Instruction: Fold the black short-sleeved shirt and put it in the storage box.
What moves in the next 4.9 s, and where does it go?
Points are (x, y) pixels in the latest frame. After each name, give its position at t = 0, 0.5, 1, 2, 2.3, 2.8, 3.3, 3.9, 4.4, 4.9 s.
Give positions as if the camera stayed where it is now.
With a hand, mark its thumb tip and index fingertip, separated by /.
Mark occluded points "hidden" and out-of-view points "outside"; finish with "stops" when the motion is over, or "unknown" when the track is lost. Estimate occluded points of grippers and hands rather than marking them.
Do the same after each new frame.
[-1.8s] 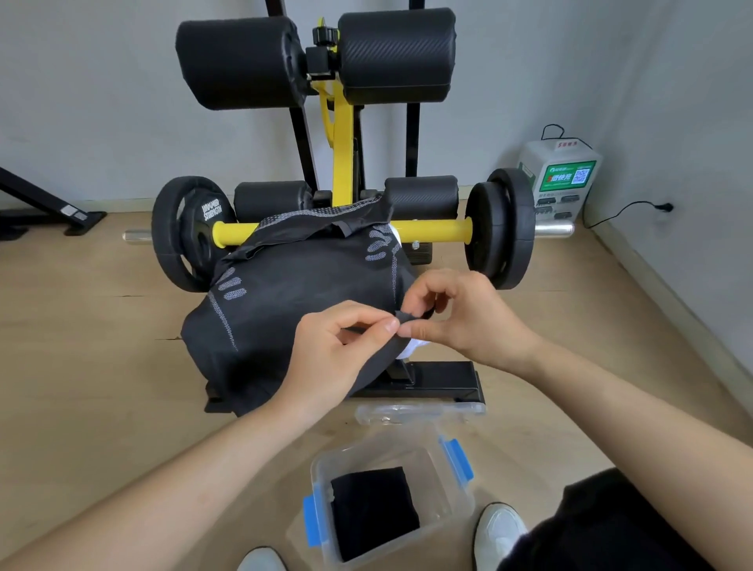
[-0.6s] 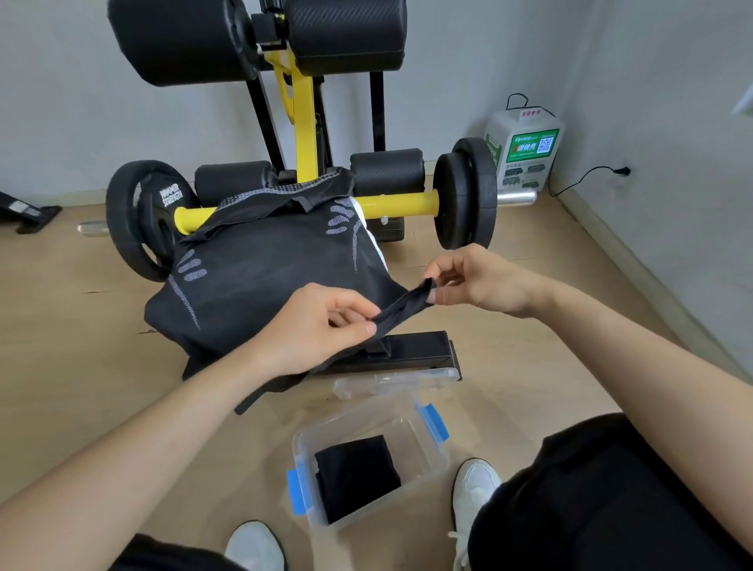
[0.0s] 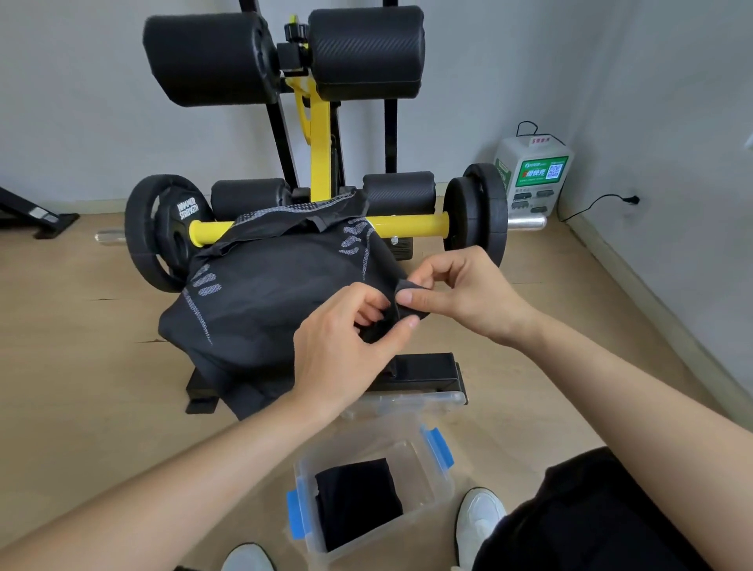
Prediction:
black short-sleeved shirt with gray pattern: (280, 292) (280, 285) (290, 274) (293, 263) (260, 268) (249, 275) (240, 276) (249, 269) (258, 258) (267, 248)
left hand: (412, 319)/(388, 315) (354, 334)/(348, 323) (292, 301)/(316, 289) (253, 254)/(253, 237) (221, 293)/(207, 311) (203, 363)/(202, 362) (122, 285)/(126, 282) (125, 260)/(126, 260) (197, 329)/(187, 314) (132, 322)/(133, 323)
right hand: (399, 297)/(409, 299) (413, 252)/(418, 258) (414, 231)/(419, 239) (352, 210)/(356, 193) (265, 267)/(252, 249) (267, 289)/(262, 271) (270, 262)/(265, 257) (276, 234)/(261, 212) (325, 286)/(321, 275) (344, 254)/(338, 255)

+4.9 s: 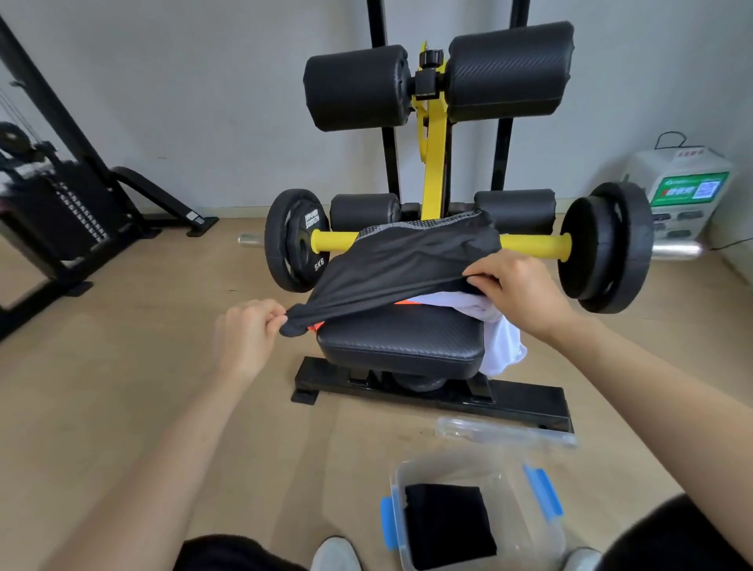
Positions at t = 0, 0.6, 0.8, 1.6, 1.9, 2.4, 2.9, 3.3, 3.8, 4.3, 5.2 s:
black short-sleeved shirt with gray pattern: (400, 265) (416, 272) (416, 266) (439, 272) (443, 310) (445, 292) (438, 281) (433, 277) (413, 284) (399, 284) (399, 292)
left hand: (281, 320)/(281, 321) (388, 325)/(382, 306) (381, 314)/(379, 312) (364, 292)/(373, 300) (378, 308)/(373, 319) (382, 258)/(381, 266) (384, 239)/(386, 247) (398, 266)/(397, 258) (367, 314)/(357, 308) (314, 262)/(314, 246) (259, 316)/(268, 309)
right hand: (475, 277)/(468, 277) (504, 316)/(506, 274) (517, 304)/(510, 292) (540, 290)/(539, 294) (554, 305)/(562, 310) (543, 254)/(538, 258) (521, 238)/(523, 229) (472, 304)/(472, 281) (490, 285)/(477, 284) (430, 311)/(427, 283) (421, 323)/(423, 285)

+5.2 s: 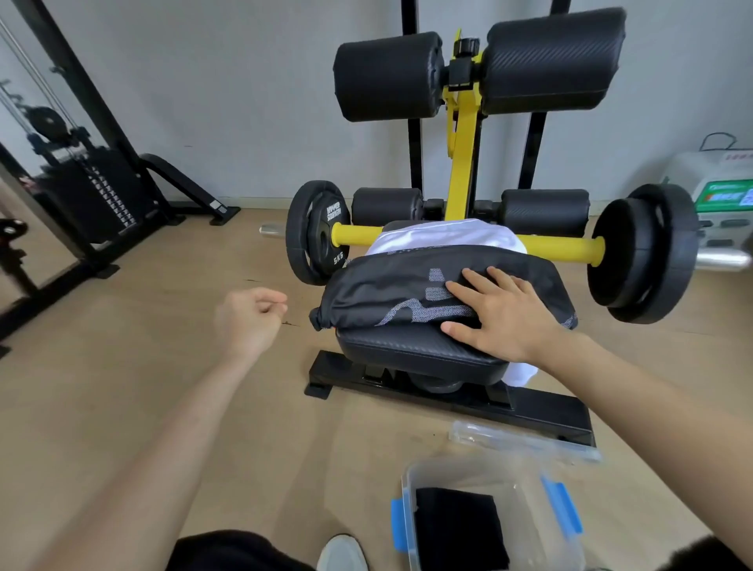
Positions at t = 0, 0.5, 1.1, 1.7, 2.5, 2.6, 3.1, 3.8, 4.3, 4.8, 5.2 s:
black short-sleeved shirt with gray pattern: (424, 288) (423, 284) (441, 286) (445, 276) (447, 275) (447, 272) (445, 277) (446, 270) (447, 274) (427, 274) (419, 276)
left hand: (279, 306)/(288, 299) (326, 297)/(325, 284) (368, 261)/(369, 244) (384, 266)/(373, 248) (496, 319)/(500, 287) (496, 320)/(500, 287) (494, 323)/(499, 288) (506, 286)/(510, 258) (457, 277)/(459, 262) (434, 276)/(415, 239) (413, 285)/(417, 258)
right hand: (446, 322)/(448, 283) (472, 289)/(475, 267) (516, 262)/(518, 246) (540, 256)/(534, 229) (596, 307)/(598, 292) (595, 307)/(598, 295) (573, 294)/(555, 316) (561, 265)/(567, 235) (492, 295)/(490, 247) (463, 330)/(451, 276) (463, 313)/(453, 276)

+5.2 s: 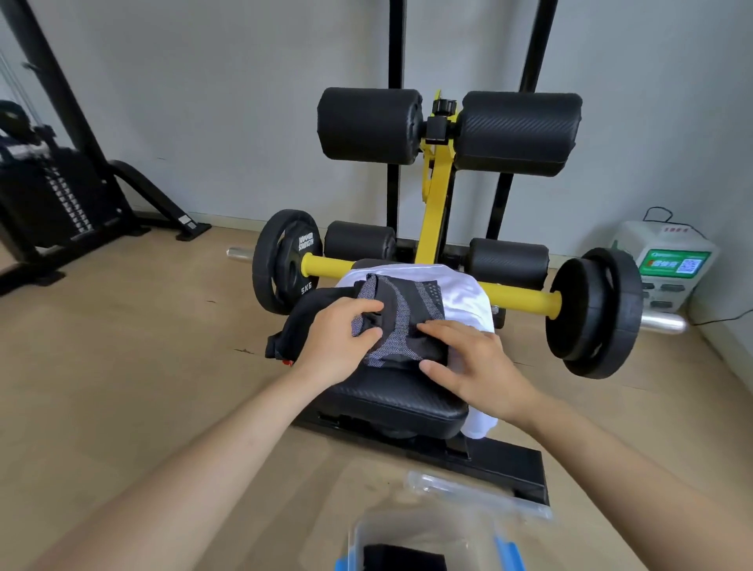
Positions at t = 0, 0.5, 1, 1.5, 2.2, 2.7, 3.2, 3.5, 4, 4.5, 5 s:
black short-sleeved shirt with gray pattern: (382, 320) (345, 321) (359, 318) (408, 338) (413, 336) (387, 335) (357, 333) (359, 342) (352, 359) (405, 521) outside
left hand: (376, 329)/(381, 302) (301, 328)/(307, 299) (310, 324)/(318, 299) (363, 331)/(359, 326) (406, 367)/(390, 310) (381, 374)/(368, 312) (340, 336)/(353, 319) (356, 364)/(352, 349) (351, 363)/(335, 324) (376, 525)/(376, 482) (382, 548)/(381, 519)
right hand: (422, 363)/(416, 323) (392, 329)/(401, 298) (405, 318)/(402, 283) (460, 349)/(456, 312) (456, 354)/(456, 301) (421, 333)/(411, 276) (372, 369)/(364, 342) (389, 344)/(407, 343) (368, 383)/(386, 359) (430, 496)/(422, 453) outside/(433, 511)

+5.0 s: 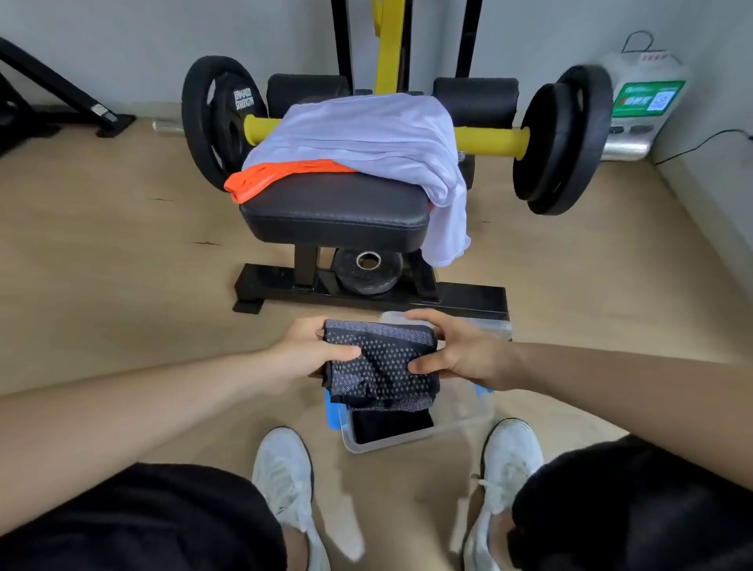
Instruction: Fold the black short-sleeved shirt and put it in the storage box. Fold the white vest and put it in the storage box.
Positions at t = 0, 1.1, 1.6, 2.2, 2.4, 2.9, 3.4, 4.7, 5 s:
black short-sleeved shirt with gray pattern: (380, 365) (381, 402) (386, 374) (397, 362) stops
white vest: (371, 141) (371, 141) (371, 141) (371, 141) (371, 141) (398, 131) (468, 145) (408, 208) (433, 163)
clear storage box with blue latches: (418, 406) (414, 395) (410, 375) (423, 351) stops
left hand: (358, 355)/(355, 335) (345, 400)/(347, 364) (352, 358)/(357, 331) (393, 289)/(410, 280) (395, 200)/(404, 180) (367, 178)/(357, 136) (371, 106)/(380, 111) (390, 8)/(400, 14) (368, 51)/(359, 39)
right hand: (413, 374)/(403, 321) (392, 417)/(387, 401) (421, 385)/(418, 370) (441, 272)/(445, 273) (441, 207)/(446, 175) (506, 128)/(504, 130) (585, 76)/(577, 84) (419, 173)/(422, 144) (488, 92)/(482, 97)

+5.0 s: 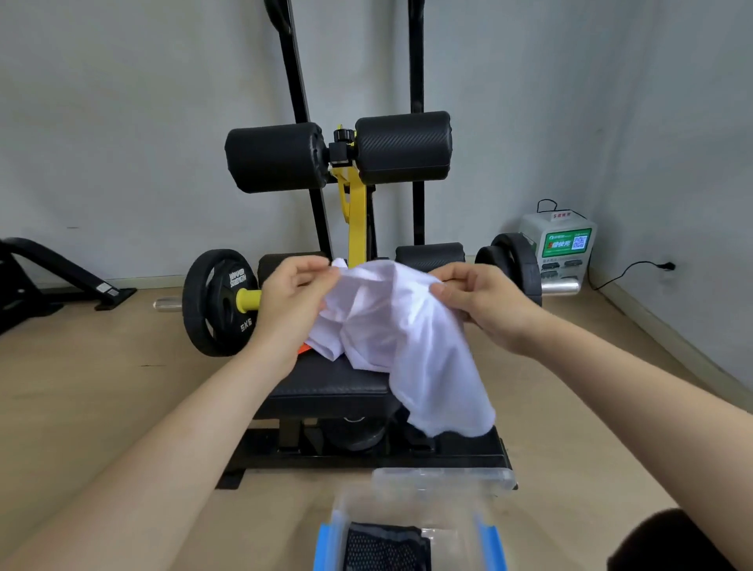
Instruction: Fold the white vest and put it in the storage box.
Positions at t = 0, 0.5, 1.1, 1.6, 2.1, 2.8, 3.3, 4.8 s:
white vest: (400, 330) (412, 346) (371, 319) (400, 326) (405, 322) (382, 338) (383, 336) (427, 354)
left hand: (336, 271)/(329, 262) (420, 290)/(398, 318) (309, 258)/(311, 260) (324, 287)/(325, 292) (367, 317)/(370, 309) (309, 305)/(324, 298) (338, 315)/(321, 311) (384, 314)/(384, 314)
right hand: (430, 288)/(426, 291) (450, 299)/(453, 296) (427, 309)/(426, 317) (484, 308)/(477, 297) (489, 269)/(483, 268) (465, 287)/(465, 290) (461, 298)/(460, 303) (496, 289)/(514, 302)

